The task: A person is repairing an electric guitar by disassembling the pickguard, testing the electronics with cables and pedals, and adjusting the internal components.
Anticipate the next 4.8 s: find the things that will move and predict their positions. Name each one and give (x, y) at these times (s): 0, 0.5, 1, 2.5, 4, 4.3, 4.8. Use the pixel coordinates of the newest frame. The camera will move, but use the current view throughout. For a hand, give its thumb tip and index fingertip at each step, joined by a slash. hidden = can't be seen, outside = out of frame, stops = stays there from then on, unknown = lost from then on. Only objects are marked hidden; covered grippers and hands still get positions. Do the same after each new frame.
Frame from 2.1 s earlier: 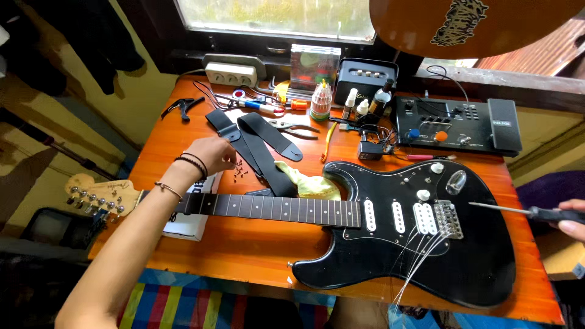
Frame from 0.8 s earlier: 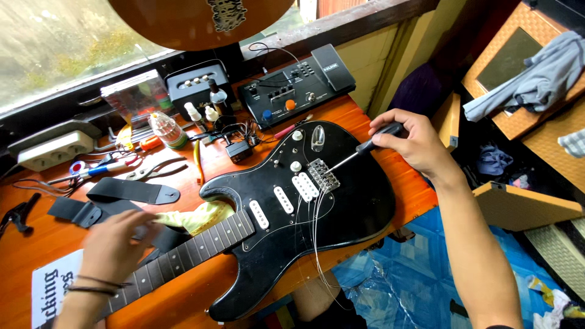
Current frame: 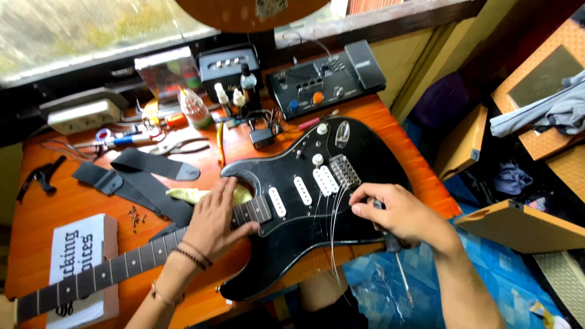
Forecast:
black-handled screwdriver: (392, 245) (391, 271) (368, 264) (385, 199) hidden hidden (340, 155)
left hand: (259, 231)/(234, 178) (265, 236)/(264, 205) (246, 175)/(232, 164) (269, 174)/(262, 155) (299, 227)/(286, 154) (298, 221)/(291, 154) (295, 221)/(291, 161)
right hand: (355, 209)/(351, 207) (360, 235)/(353, 226) (347, 226)/(353, 199) (361, 168)/(354, 160) (318, 126)/(325, 117) (320, 125)/(325, 115) (322, 128)/(328, 124)

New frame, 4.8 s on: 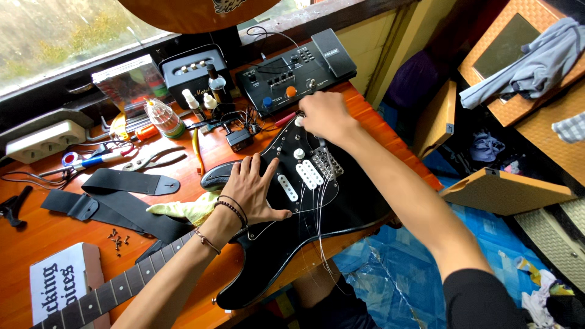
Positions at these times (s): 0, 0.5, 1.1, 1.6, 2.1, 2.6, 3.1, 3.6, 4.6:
black-handled screwdriver: (324, 146) (371, 237) (356, 250) (357, 249) (367, 271) (303, 309) (292, 294) (251, 157) (217, 155)
left hand: (287, 218)/(275, 159) (288, 215)/(273, 156) (227, 182)/(223, 168) (222, 177)/(224, 165) (211, 187)/(212, 168) (206, 182)/(204, 175) (204, 183)/(202, 187) (208, 183)/(205, 178) (211, 180)/(207, 175)
right hand: (302, 122)/(307, 117) (347, 203)/(345, 177) (333, 213)/(335, 185) (334, 212)/(335, 186) (338, 228)/(330, 206) (267, 267)/(269, 230) (249, 257)/(267, 272) (234, 138)/(238, 136) (233, 156)/(229, 147)

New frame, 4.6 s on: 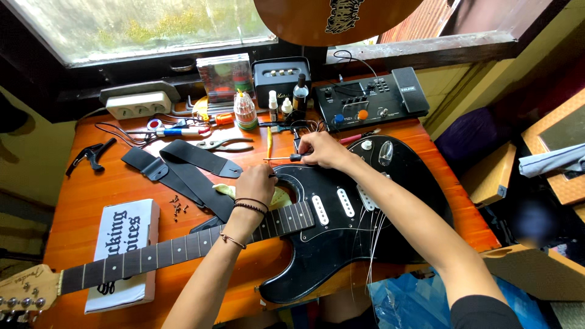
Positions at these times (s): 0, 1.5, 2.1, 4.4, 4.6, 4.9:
black-handled screwdriver: (292, 158) (298, 170) stops
black power adapter with cable: (301, 144) (341, 82) (284, 78) (426, 26) (394, 18) (145, 33)
left hand: (275, 179)/(272, 173) (276, 181)/(271, 177) (305, 77)/(301, 71) unknown
right hand: (301, 163)/(300, 153) (335, 90)/(341, 87) (299, 96)/(288, 73) (449, 27)/(449, 37) (409, 11)/(404, 21) outside/(348, 6)

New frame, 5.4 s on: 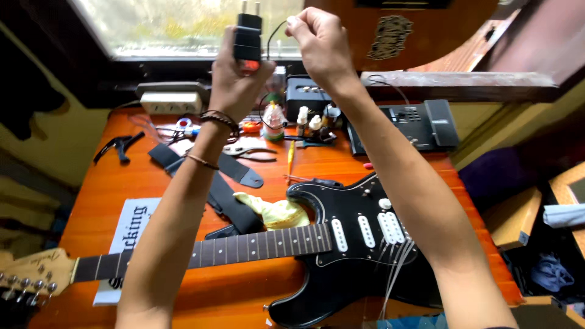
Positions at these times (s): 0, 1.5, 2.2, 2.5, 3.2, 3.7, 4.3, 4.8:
black power adapter with cable: (248, 38) (153, 89) (163, 110) (167, 112) (183, 117) (161, 115) (173, 111) (184, 107)
left hand: (270, 64)/(257, 46) (149, 80)/(159, 81) (169, 104)/(177, 112) (178, 103)/(180, 114) (182, 109)/(193, 116) (157, 111)/(165, 117) (174, 108)/(178, 113) (178, 112)/(177, 118)
right hand: (288, 18)/(288, 39) (196, 95)/(200, 104) (208, 60)/(211, 74) (199, 52)/(202, 59) (216, 67)/(215, 81) (237, 76)/(233, 89) (239, 70)/(234, 82) (245, 75)/(244, 88)

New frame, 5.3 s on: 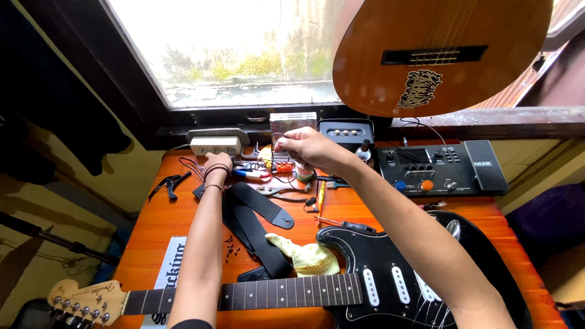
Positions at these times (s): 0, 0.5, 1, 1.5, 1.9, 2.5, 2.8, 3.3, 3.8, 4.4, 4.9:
black power adapter with cable: (229, 164) (232, 165) (225, 160) (229, 153) (226, 155) (233, 156) (232, 155) (227, 151) (229, 155) stops
left hand: (218, 154)/(213, 158) (238, 174)/(224, 160) (235, 163)/(217, 163) (234, 152)/(219, 157) (228, 149)/(220, 160) (237, 166)/(224, 158) (239, 163)/(223, 156) (233, 159)/(218, 155) (231, 168)/(221, 155) stops
right hand: (280, 142)/(275, 152) (282, 142)/(278, 153) (291, 136)/(286, 147) (299, 133)/(299, 144) (302, 133)/(298, 143) (299, 136)/(294, 146) (301, 137)/(301, 148) (305, 137)/(308, 149) (305, 139)/(302, 150) (304, 142)/(299, 151) (302, 143)/(296, 151)

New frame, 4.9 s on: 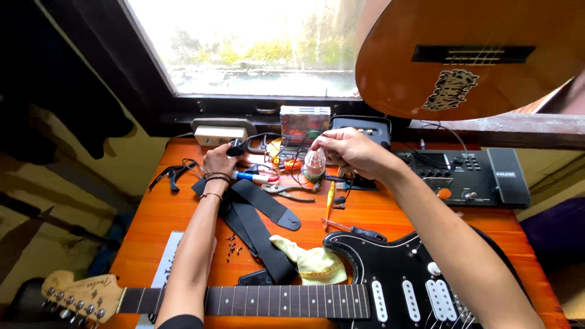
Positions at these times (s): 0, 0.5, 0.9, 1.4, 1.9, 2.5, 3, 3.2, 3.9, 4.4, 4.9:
black power adapter with cable: (236, 147) (240, 146) (240, 144) (264, 137) (252, 150) (268, 151) (259, 150) (255, 147) (259, 147) (254, 148) (250, 149)
left hand: (241, 156)/(231, 144) (237, 154)/(230, 150) (237, 151)/(232, 147) (255, 144)/(255, 137) (365, 147)/(369, 154) (364, 132)/(355, 139) (373, 164)/(370, 167) (375, 181)/(372, 183) (380, 190)/(375, 193) (380, 208)/(375, 215) (385, 216)/(382, 217)
right hand: (319, 140)/(312, 148) (318, 139)/(312, 148) (318, 141)/(312, 150) (334, 139)/(331, 152) (369, 153)/(366, 164) (418, 174)/(417, 176) (396, 157)/(398, 156) (390, 160)/(395, 154) (401, 151)/(407, 144) (407, 137)/(408, 148) (403, 138)/(404, 141)

